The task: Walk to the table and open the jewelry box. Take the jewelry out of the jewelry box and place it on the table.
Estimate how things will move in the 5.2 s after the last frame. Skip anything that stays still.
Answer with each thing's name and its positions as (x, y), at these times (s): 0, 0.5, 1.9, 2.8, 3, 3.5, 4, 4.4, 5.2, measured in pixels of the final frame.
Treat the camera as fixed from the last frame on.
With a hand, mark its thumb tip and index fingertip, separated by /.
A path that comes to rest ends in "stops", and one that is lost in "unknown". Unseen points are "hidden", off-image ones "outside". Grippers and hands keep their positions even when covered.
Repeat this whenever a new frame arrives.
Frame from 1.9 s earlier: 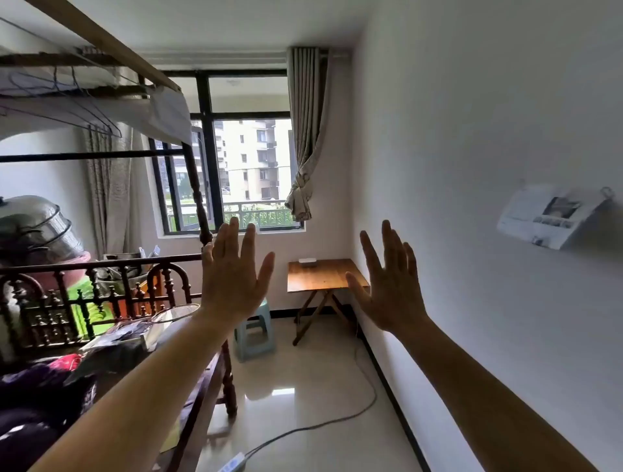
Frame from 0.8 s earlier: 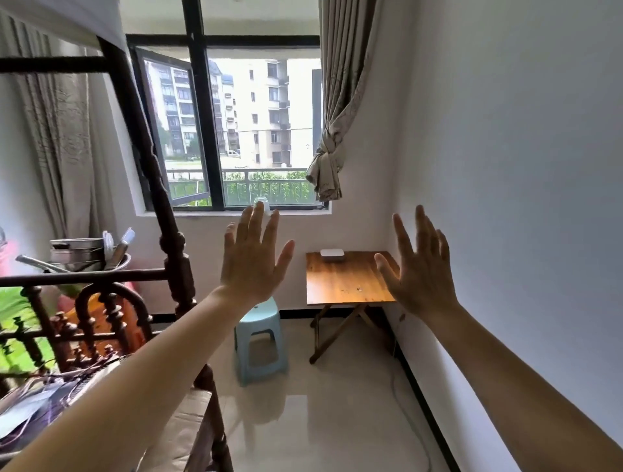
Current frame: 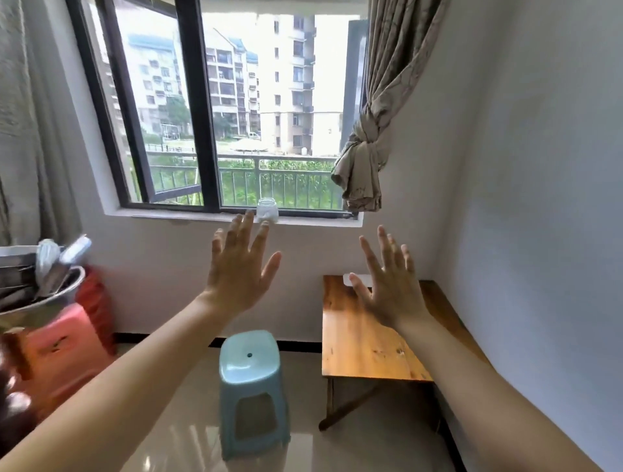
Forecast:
clear jewelry box with white lid: (354, 281) (354, 281) (354, 281) (354, 281) (354, 281) (355, 281) (359, 299) stops
left hand: (279, 254)/(265, 226) (313, 212)/(306, 199) (396, 251)/(401, 250) (357, 272)/(360, 268) (350, 274)/(350, 267) (350, 274)/(350, 276) (355, 290)/(361, 288) (346, 304)/(359, 289) (362, 280)/(362, 286)
right hand: (352, 278)/(365, 238) (359, 228)/(371, 209) (413, 267)/(429, 267) (371, 291)/(383, 290) (365, 285)/(374, 282) (368, 284)/(376, 284) (366, 310)/(374, 310) (362, 310)/(372, 311) (360, 307)/(373, 311)

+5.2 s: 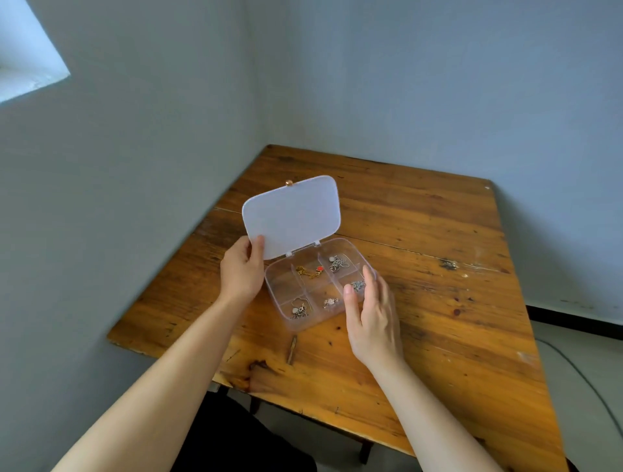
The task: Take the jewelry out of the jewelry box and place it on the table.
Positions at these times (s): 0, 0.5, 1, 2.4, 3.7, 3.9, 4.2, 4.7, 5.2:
clear jewelry box with white lid: (313, 277) (305, 273) (279, 261) stops
gold chain with orange pendant: (312, 271) (312, 271) (312, 271) hidden (397, 285) (394, 287) (394, 289) (391, 290) (389, 291)
silver necklace with pale blue pendant: (337, 263) (337, 263) (337, 263) (292, 236) (456, 287) (442, 295) (441, 296) (446, 300) (446, 300)
left hand: (259, 234)/(267, 246) (245, 250)/(247, 255) (235, 241)/(221, 228) (272, 247)/(274, 247) (386, 255)/(390, 260) (386, 282)/(387, 283) (387, 286)/(390, 282) (284, 279)/(276, 268) (257, 298)/(267, 272)
right hand: (349, 287)/(365, 264) (333, 280)/(350, 258) (300, 265)/(323, 252) (305, 239)/(299, 235) (468, 270)/(462, 268) (448, 297)/(442, 292) (456, 295)/(448, 285) (361, 274)/(353, 255) (305, 290)/(287, 276)

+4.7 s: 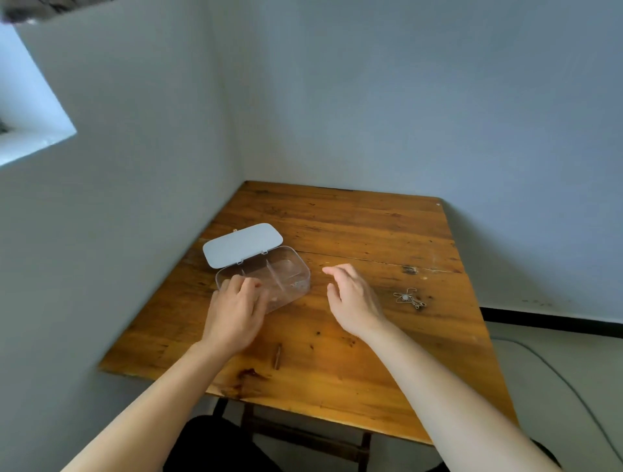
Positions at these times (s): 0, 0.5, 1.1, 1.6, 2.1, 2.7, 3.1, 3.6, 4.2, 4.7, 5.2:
thin necklace with pale pink pendant: hidden hidden hidden (271, 300) (294, 262) (417, 256) (433, 347) (424, 353) stops
left hand: (265, 291)/(258, 284) (242, 314)/(251, 290) (247, 312)/(254, 301) (252, 298)/(251, 310) (237, 262)/(241, 269) (324, 239)/(330, 249) (376, 327)/(374, 331) (323, 310)/(322, 297) (266, 314)/(263, 304) stops
right hand: (332, 282)/(324, 266) (285, 301)/(269, 292) (278, 303)/(267, 304) (268, 299)/(264, 292) (293, 232)/(294, 226) (415, 196)/(410, 182) (436, 295)/(429, 283) (420, 311)/(410, 302) (313, 295)/(298, 290) (306, 289)/(296, 292) (291, 297)/(288, 291)

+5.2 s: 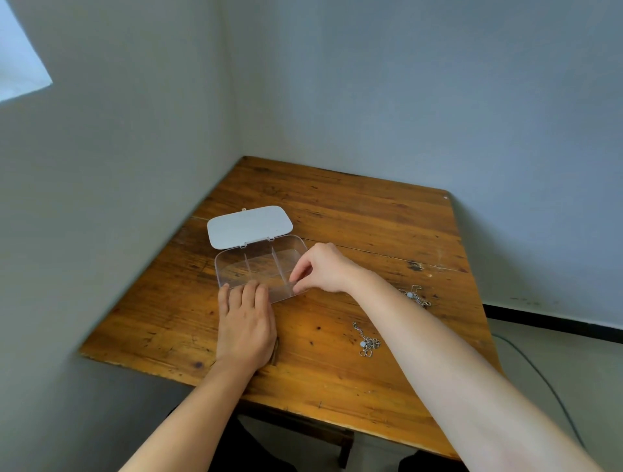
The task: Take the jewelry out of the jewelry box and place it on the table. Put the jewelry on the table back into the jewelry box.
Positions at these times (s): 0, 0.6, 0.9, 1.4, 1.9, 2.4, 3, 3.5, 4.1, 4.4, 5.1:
silver necklace with pale blue pendant: (416, 297) (416, 297) (416, 297) (416, 297) (416, 297) (412, 299) (431, 298) (436, 298) (392, 225) (311, 213) (267, 277)
small plain silver chain: (295, 288) (387, 273) (396, 318) (397, 318) (397, 318) (399, 321) (393, 315) (387, 311) (294, 231) (244, 248) (237, 292)
left hand: (263, 303)/(261, 291) (264, 304)/(259, 292) (267, 307)/(260, 294) (302, 306)/(291, 277) (406, 323)/(397, 296) (397, 316)/(395, 314) (394, 311)/(393, 305) (386, 310)/(387, 307) (283, 212)/(288, 209) (233, 219)/(236, 220) (230, 277)/(231, 271)
right hand: (294, 290)/(291, 282) (379, 252)/(383, 246) (400, 307)/(394, 301) (447, 316)/(437, 306) (439, 307)/(437, 287) (416, 300)/(413, 295) (440, 289)/(437, 293) (449, 285)/(445, 288) (405, 208)/(397, 210) (322, 191)/(317, 194) (269, 254)/(266, 257)

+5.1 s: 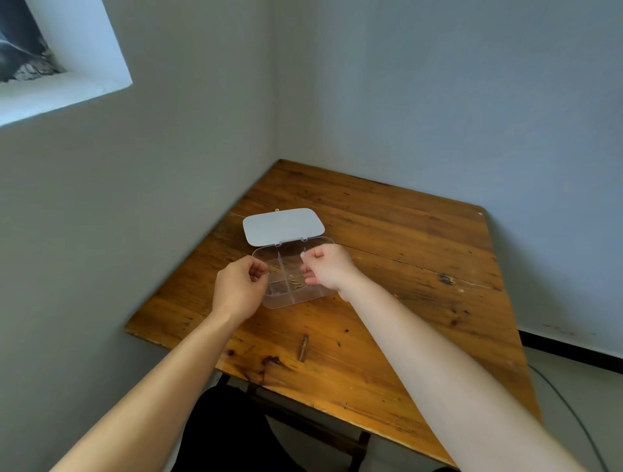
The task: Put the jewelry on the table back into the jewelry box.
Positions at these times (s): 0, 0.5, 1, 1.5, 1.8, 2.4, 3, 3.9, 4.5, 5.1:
gold chain with orange pendant: (391, 298) (391, 298) (391, 298) (391, 298) (391, 298) (391, 298) (391, 298) (391, 298) (391, 298) (407, 295)
dark silver necklace with round white pendant: (395, 351) (395, 351) (395, 351) (398, 350) (398, 350) (344, 284) (286, 218) (268, 273) stops
thin necklace with pale pink pendant: (455, 369) (455, 369) (455, 369) (441, 359) (439, 352) (431, 288) (336, 206) (295, 270) stops
left hand: (265, 272)/(267, 267) (274, 275)/(278, 269) (406, 346)/(397, 323) (383, 352)/(390, 349) (390, 339)/(392, 336) (333, 270)/(340, 273) (270, 195)/(276, 197) (263, 252)/(268, 248) (348, 321)/(357, 312) (355, 315)/(360, 309)
right hand: (304, 254)/(300, 256) (336, 257)/(326, 253) (464, 359)/(485, 345) (446, 363)/(462, 355) (449, 353)/(448, 353) (445, 284)/(435, 286) (339, 209)/(340, 199) (318, 240)/(309, 235) (406, 308)/(406, 294) (414, 289)/(412, 292)

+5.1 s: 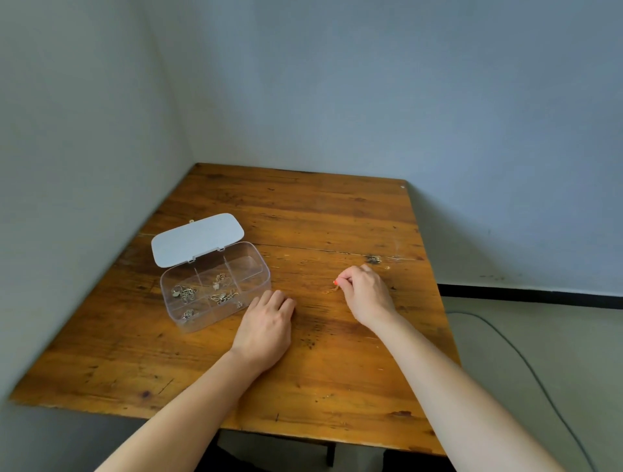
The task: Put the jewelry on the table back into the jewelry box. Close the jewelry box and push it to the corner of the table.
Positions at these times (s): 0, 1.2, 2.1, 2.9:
gold chain with orange pendant: (336, 284) hidden (343, 238) (343, 238)
left hand: (283, 317)/(289, 310) (293, 290)/(306, 283) (144, 264)/(145, 262) (149, 321)/(159, 299)
right hand: (340, 278)/(340, 280) (340, 252)/(344, 235) (261, 282)/(267, 269) (272, 300)/(269, 275)

